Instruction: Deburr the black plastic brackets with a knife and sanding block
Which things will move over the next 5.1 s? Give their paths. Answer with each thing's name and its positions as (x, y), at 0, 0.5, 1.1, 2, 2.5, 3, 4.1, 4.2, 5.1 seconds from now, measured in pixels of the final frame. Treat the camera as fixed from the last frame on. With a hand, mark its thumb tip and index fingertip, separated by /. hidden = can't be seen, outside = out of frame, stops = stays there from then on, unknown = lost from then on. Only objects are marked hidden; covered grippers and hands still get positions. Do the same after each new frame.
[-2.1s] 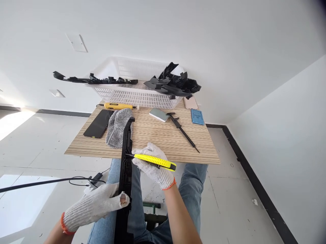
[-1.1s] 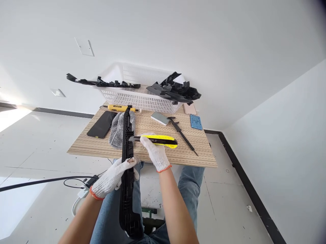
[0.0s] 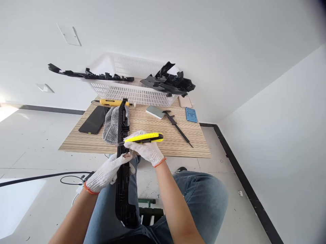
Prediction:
long black plastic bracket: (123, 156) (124, 156) (123, 156) (124, 166) (129, 166) (130, 168) (125, 165) (125, 164) (97, 110)
yellow utility knife: (143, 138) (141, 139) (143, 141) (142, 140) (142, 140) (143, 137) (151, 138) (148, 136) (141, 115)
left hand: (136, 154)/(134, 159) (136, 155)/(135, 160) (135, 156)/(134, 161) (131, 161)/(134, 163) (134, 156)/(134, 166) (130, 176)/(137, 185) unknown
right hand: (127, 139)/(129, 139) (123, 144)/(125, 142) (125, 145)/(124, 147) (128, 139)/(128, 139) (129, 138)/(128, 139) (128, 136)/(128, 138) (155, 133)/(155, 123) (160, 133)/(159, 123) (154, 115)/(152, 107)

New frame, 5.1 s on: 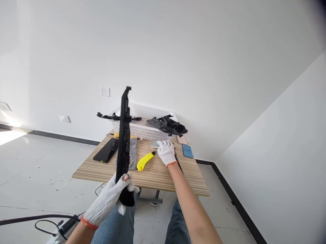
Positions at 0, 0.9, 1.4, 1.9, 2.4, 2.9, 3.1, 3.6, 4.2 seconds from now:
long black plastic bracket: (124, 142) (139, 130) (140, 129) (143, 129) (141, 129) (141, 129) (143, 130) stops
grey and white sanding block: (158, 144) (152, 155) (145, 162) (143, 166) (138, 185) (145, 164) (149, 160) (148, 161) (150, 161)
left hand: (134, 174)/(130, 181) (142, 149)/(139, 152) (138, 146)/(138, 148) (138, 150)/(140, 147) (137, 150)/(137, 147) (138, 149)/(139, 148) stops
right hand: (159, 149)/(157, 142) (155, 152)/(155, 152) (147, 160)/(149, 153) (147, 160)/(148, 156) (139, 180)/(142, 175) (148, 158)/(150, 162) (150, 155)/(151, 159) (147, 162)/(150, 161) (154, 158)/(159, 150)

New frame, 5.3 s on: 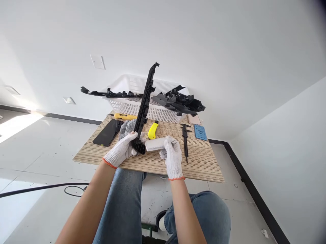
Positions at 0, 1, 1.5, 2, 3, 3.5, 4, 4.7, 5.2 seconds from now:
grey and white sanding block: (156, 144) (157, 143) (145, 147) (146, 147) (149, 147) (152, 144) (146, 150) (148, 147) (145, 148)
left hand: (139, 133)/(141, 133) (139, 133)/(138, 135) (140, 132)/(137, 135) (141, 138)/(138, 139) (142, 139)/(138, 140) (143, 139)/(137, 141) (143, 139)/(138, 140) (143, 139)/(137, 141) (143, 139)/(135, 142)
right hand: (165, 138)/(166, 141) (164, 143)/(166, 135) (152, 144)/(154, 137) (154, 143)/(153, 138) (154, 144)/(153, 138) (156, 142)/(155, 137) (151, 146)/(151, 139) (153, 145)/(153, 139) (154, 144)/(154, 139)

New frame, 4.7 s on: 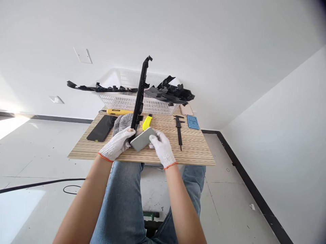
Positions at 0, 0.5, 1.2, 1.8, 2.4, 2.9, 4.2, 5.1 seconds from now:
grey and white sanding block: (143, 139) (141, 141) (141, 139) (142, 147) (148, 135) (145, 138) (146, 144) (149, 140)
right hand: (148, 136)/(148, 131) (149, 135)/(149, 132) (148, 135)/(151, 137) (148, 138)/(151, 138) (149, 137)/(154, 127) (148, 139)/(151, 127) (150, 143)/(149, 133) (155, 139)/(155, 133)

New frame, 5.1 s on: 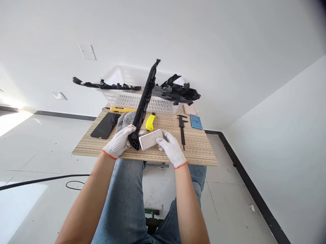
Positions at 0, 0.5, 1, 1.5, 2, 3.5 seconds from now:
long black plastic bracket: (145, 102) (146, 103) (135, 101) (137, 101) (139, 101) (140, 102)
grey and white sanding block: (151, 139) (151, 140) (150, 139) (146, 140) (145, 141) (148, 140)
right hand: (158, 137)/(157, 131) (154, 140)/(153, 132) (153, 139)/(152, 133) (152, 138)/(152, 132) (152, 137)/(154, 132) (151, 142)/(154, 132)

